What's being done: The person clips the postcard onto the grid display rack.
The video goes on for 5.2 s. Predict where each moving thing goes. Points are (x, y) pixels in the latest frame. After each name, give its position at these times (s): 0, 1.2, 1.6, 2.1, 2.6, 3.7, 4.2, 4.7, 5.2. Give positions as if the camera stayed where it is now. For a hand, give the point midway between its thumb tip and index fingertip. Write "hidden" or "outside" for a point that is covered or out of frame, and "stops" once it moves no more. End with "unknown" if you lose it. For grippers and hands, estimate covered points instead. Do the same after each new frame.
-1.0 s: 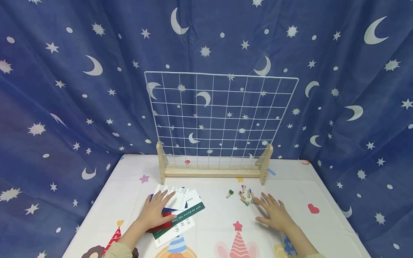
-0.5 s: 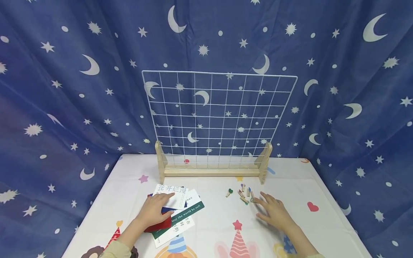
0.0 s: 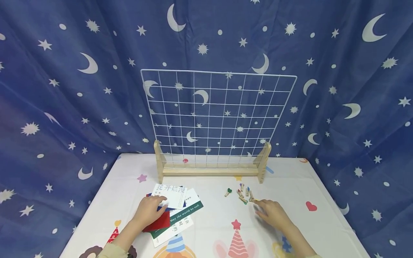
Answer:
left hand: (166, 203) (158, 196) (160, 192) (160, 188) (160, 189) (163, 190) (163, 186) (158, 184) (159, 186)
right hand: (254, 207) (242, 210) (238, 208) (236, 205) (236, 200) (231, 192) (232, 190) stops

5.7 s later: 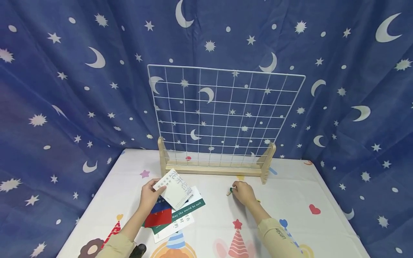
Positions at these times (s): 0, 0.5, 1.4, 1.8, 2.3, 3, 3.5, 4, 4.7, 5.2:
white postcard with gray Chinese lettering: (174, 189) (172, 197) (169, 203) (170, 203) (172, 202) (170, 194) (167, 186) (168, 178) (167, 167) (166, 158)
wooden clip with dark green decoration: (230, 191) (231, 190) (229, 190) (229, 189) (229, 183) (227, 178) (225, 177) (222, 172) (218, 167) (218, 164)
left hand: (164, 184) (166, 187) (158, 186) (164, 191) (167, 193) (161, 191) (160, 187) (161, 178) (160, 167) (159, 156)
right hand: (232, 188) (229, 191) (228, 191) (228, 187) (228, 184) (228, 178) (226, 176) (223, 173) (220, 168) (219, 163)

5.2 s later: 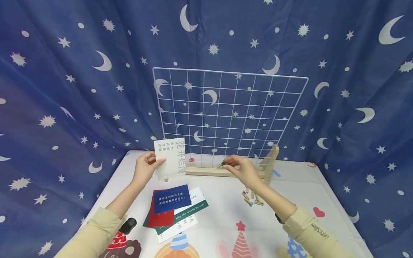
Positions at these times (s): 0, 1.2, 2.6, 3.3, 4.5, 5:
white postcard with gray Chinese lettering: (170, 158) (168, 117) (171, 98) (173, 100) stops
wooden clip with dark green decoration: (221, 165) (203, 126) (195, 79) (193, 82) (190, 85) (189, 84)
left hand: (163, 157) (160, 116) (164, 96) stops
right hand: (223, 164) (206, 122) (199, 74) (198, 77) (193, 80) (192, 79)

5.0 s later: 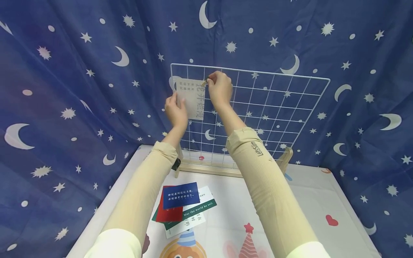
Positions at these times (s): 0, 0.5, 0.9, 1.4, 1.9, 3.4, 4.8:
left hand: (179, 94) (180, 98) (183, 100) (184, 102) (191, 109) (191, 147) (170, 176)
right hand: (208, 78) (211, 78) (213, 83) (216, 93) (222, 106) (240, 143) (261, 177)

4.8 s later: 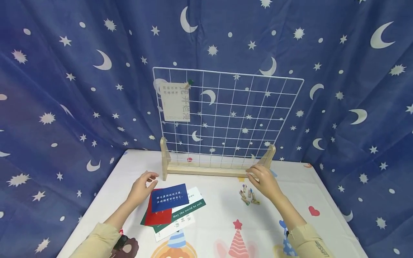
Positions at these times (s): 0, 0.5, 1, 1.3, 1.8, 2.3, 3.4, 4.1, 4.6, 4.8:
left hand: (157, 179) (158, 187) (162, 189) (163, 193) (162, 199) stops
right hand: (246, 173) (248, 185) (251, 192) (254, 194) (256, 196) (258, 196) (249, 194) (244, 200) stops

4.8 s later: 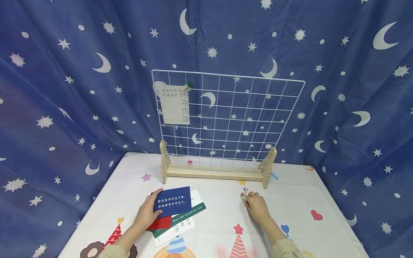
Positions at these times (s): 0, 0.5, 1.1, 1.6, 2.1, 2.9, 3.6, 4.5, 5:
blue postcard with white lettering: (173, 201) (174, 201) (174, 199) (176, 197) (176, 193) (176, 188) (179, 180) (187, 169) (192, 161)
small wooden clip with light green tip: (247, 204) (249, 204) (249, 203) (249, 203) (250, 203) (249, 202) (246, 204) (240, 205) (237, 202)
left hand: (161, 200) (161, 198) (161, 201) (163, 198) (162, 197) (162, 192) (167, 184) (174, 173) (179, 166)

